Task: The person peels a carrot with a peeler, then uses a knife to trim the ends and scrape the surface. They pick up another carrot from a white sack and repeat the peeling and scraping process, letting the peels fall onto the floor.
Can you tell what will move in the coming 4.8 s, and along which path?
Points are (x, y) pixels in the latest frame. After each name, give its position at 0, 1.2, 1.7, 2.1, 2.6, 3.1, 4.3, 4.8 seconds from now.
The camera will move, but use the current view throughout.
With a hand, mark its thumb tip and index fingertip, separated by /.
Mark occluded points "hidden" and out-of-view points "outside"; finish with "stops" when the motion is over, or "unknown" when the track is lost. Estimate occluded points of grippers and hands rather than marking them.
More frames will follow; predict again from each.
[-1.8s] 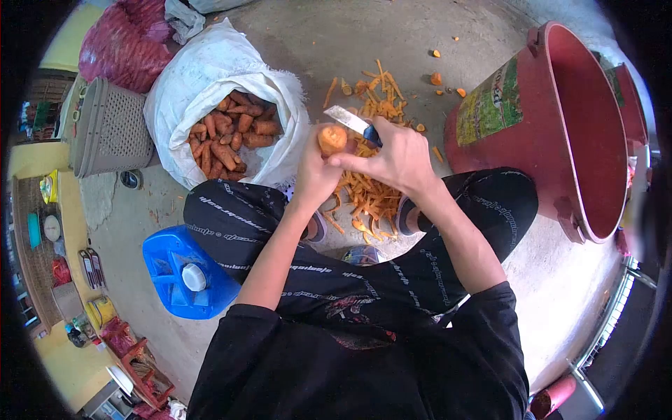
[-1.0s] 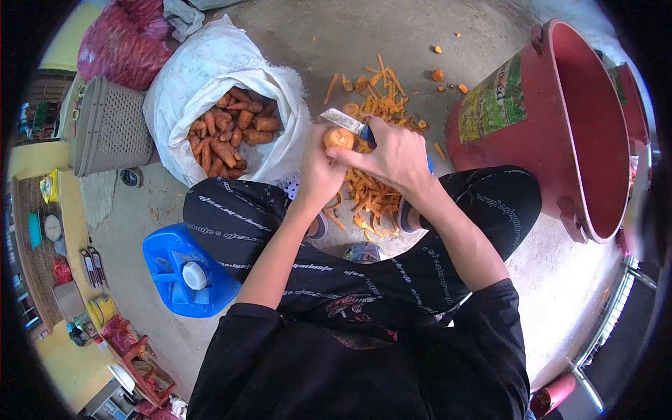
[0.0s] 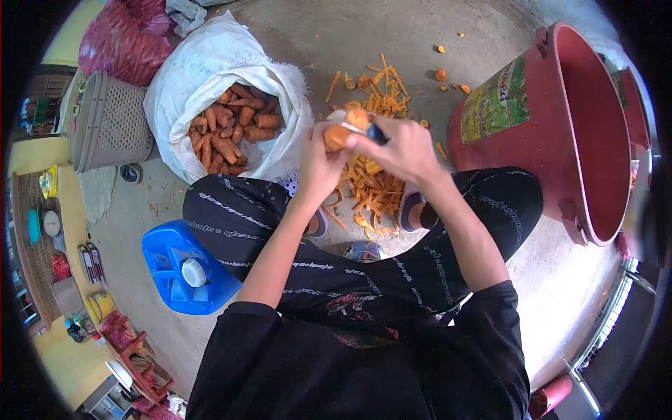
carrot: (336, 138) (358, 146) (365, 142) (356, 135) (346, 154) (350, 157) (356, 158) (351, 156)
knife with blue handle: (370, 132) (376, 190) stops
pink Y-shaped peeler: hidden (383, 129) (386, 139) (395, 87) (380, 145) (375, 143) (393, 87) (375, 146)
left hand: (349, 146)/(335, 127) (351, 136)/(364, 138) (355, 130)/(367, 135) (345, 119)/(362, 125) (341, 137)/(346, 149) (338, 137)/(344, 152) (344, 142)/(364, 145) (344, 140)/(351, 153)
right hand: (351, 140)/(383, 143) (390, 127)/(394, 140) (384, 126)/(392, 133) (391, 63)/(391, 67) (400, 98)/(393, 119) (388, 96)/(386, 116) (385, 68)/(391, 73) (394, 96)/(371, 122)

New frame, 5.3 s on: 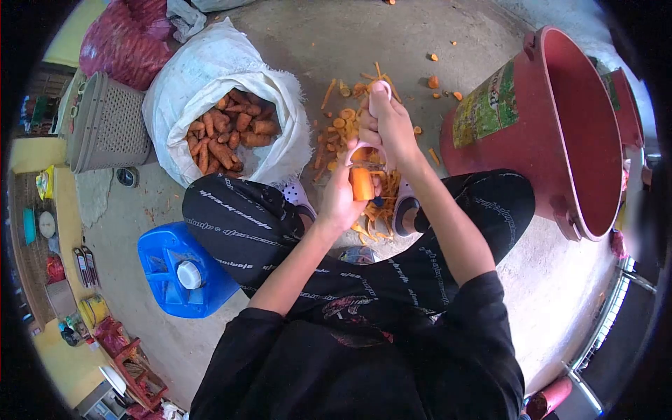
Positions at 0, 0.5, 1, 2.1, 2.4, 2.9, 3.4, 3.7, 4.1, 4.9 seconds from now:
carrot: (360, 173) (364, 168) (349, 156) (372, 175) (354, 163) (349, 155) (356, 167) (365, 172) (356, 164) (348, 157)
pink Y-shaped peeler: (373, 130) (396, 96) (387, 136) (391, 100) (395, 97) (370, 146) (376, 132) (382, 108) (397, 108) (368, 150)
left hand: (344, 150)/(363, 151) (350, 152)/(376, 148) (337, 143)/(357, 140) (356, 162)/(380, 167) (343, 148)/(360, 152) (338, 148)/(349, 151) (345, 150)/(358, 144) (355, 164)/(368, 159) (344, 152)/(366, 154) (335, 143)/(346, 164)
right hand: (379, 84)/(369, 106) (399, 66)/(392, 82) (411, 90)/(390, 107) (404, 66)/(395, 83) (396, 66)/(393, 81) (384, 101)/(367, 120) (386, 92)/(375, 109) (392, 71)/(385, 85) (412, 71)/(401, 85) (381, 105)/(365, 126)

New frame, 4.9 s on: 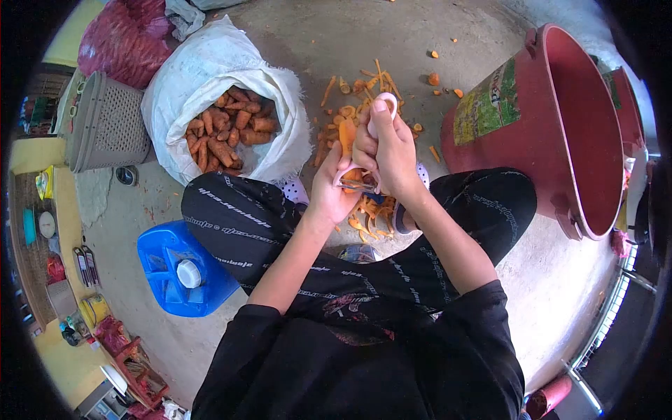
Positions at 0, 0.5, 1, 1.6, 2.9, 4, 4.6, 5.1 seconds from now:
carrot: (349, 154) (365, 174) (354, 159) (346, 153) (346, 154) (377, 178) (347, 152) (347, 153)
pink Y-shaped peeler: (369, 147) (384, 105) (397, 106) (368, 146) (379, 137) (383, 90) (389, 125) (369, 144)
left hand: (335, 140)/(347, 161) (352, 159)/(372, 161) (344, 146)/(360, 143) (333, 142)/(339, 160) (335, 139)/(349, 144) (359, 155)/(380, 161) (334, 138)/(358, 132) (340, 146)/(354, 139)
right hand: (381, 101)/(365, 123) (397, 66)/(385, 82) (412, 67)/(396, 84) (386, 101)/(370, 121) (398, 91)/(377, 111) (388, 57)/(379, 71) (414, 80)/(392, 98) (381, 97)/(365, 119)

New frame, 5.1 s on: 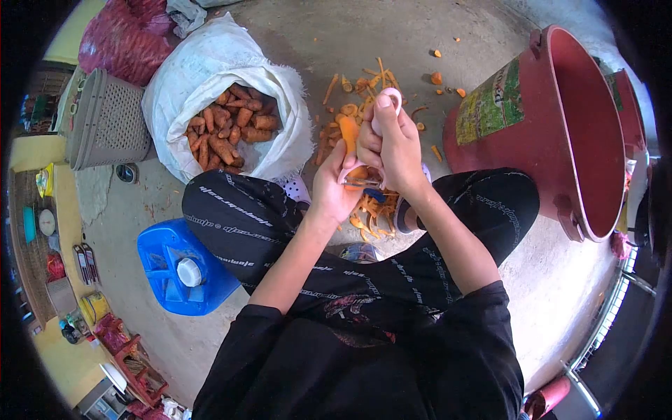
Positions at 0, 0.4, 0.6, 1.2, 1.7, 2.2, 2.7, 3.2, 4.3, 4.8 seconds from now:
carrot: (351, 151) (373, 170) (368, 164) (349, 155) (347, 150) (363, 171) (366, 165) (347, 154) (366, 167) (353, 154)
pink Y-shaped peeler: (374, 143) (391, 94) (397, 92) (387, 133) (373, 143) (375, 131) (406, 90) (374, 147) (398, 88) (377, 144)
left hand: (343, 145)/(358, 138) (358, 155)/(381, 149) (358, 151)/(380, 144) (333, 139)/(358, 137) (332, 137)/(357, 136) (354, 150)/(366, 145) (354, 148)/(379, 146) (332, 139)/(359, 136) (354, 148)/(380, 153) (338, 141)/(351, 156)
right hand: (386, 96)/(370, 117) (402, 59)/(392, 76) (395, 68)/(391, 79) (410, 89)/(392, 107) (387, 95)/(372, 118) (386, 85)/(375, 105) (417, 55)/(406, 69) (390, 100)/(372, 121) (386, 71)/(402, 73) (396, 96)/(377, 117)

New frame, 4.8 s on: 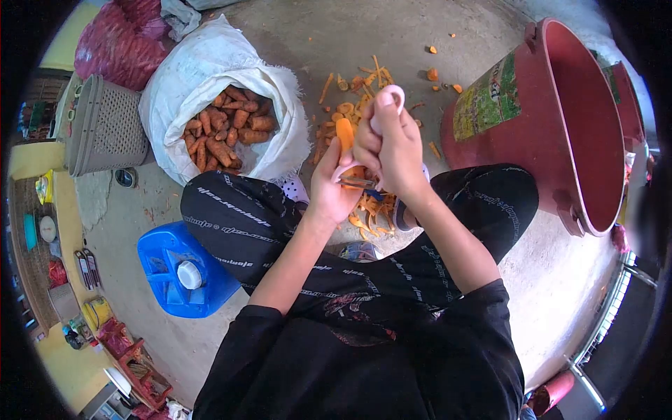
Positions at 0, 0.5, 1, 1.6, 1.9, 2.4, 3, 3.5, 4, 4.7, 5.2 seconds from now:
carrot: (348, 152) (347, 153) (375, 177) (353, 153) (350, 150) (350, 149) (371, 168) (347, 150) (368, 166) (351, 152) (366, 166)
pink Y-shaped peeler: (371, 142) (370, 142) (388, 96) (378, 135) (367, 144) (364, 136) (399, 86) (368, 142) (393, 92) (369, 142) (392, 87)
left hand: (333, 140)/(346, 155) (335, 142)/(357, 144) (364, 160)/(382, 162) (339, 146)/(358, 136) (338, 139)/(348, 149) (340, 143)/(359, 135) (358, 152)/(388, 148) (330, 140)/(346, 152) (352, 150)/(378, 150) (334, 139)/(360, 144) (350, 149)/(371, 149)
right hand: (388, 93)/(370, 115) (383, 94)/(367, 116) (399, 58)/(389, 75) (397, 87)/(377, 110) (378, 99)/(360, 121) (377, 85)/(365, 107) (403, 51)/(397, 68) (380, 92)/(363, 116) (406, 50)/(394, 65) (375, 95)/(363, 119) (401, 47)/(388, 65)

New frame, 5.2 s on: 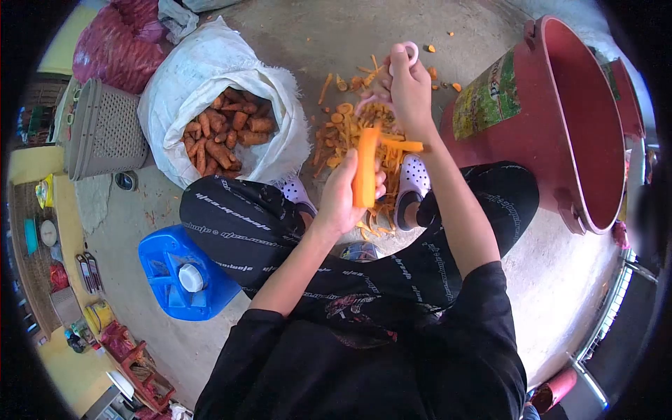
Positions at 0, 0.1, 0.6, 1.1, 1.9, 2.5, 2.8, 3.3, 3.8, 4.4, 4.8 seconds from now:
carrot: (365, 168) (370, 168) (349, 152) (364, 169) (350, 153) (364, 167) (355, 162) (357, 162) (361, 164) (348, 155) (356, 161)
pink Y-shaped peeler: (391, 87) (397, 84) (369, 142) (386, 100) (369, 145) (405, 77) (399, 96) (378, 131) (411, 82) (368, 147) (387, 123)
left hand: (350, 151)/(371, 150) (353, 150)/(374, 155) (333, 142)/(346, 155) (346, 149)/(366, 150) (337, 141)/(339, 163) (347, 145)/(373, 143) (342, 142)/(360, 142) (344, 144)/(361, 145) (346, 146)/(366, 148) (335, 145)/(346, 150) (352, 151)/(362, 142)
right hand: (399, 47)/(386, 65) (403, 46)/(394, 64) (378, 93)/(363, 118) (396, 56)/(384, 75) (378, 97)/(365, 119) (414, 43)/(405, 57) (424, 54)/(403, 71) (388, 84)/(374, 107) (410, 53)/(408, 61) (377, 100)/(362, 122) (405, 76)/(389, 96)

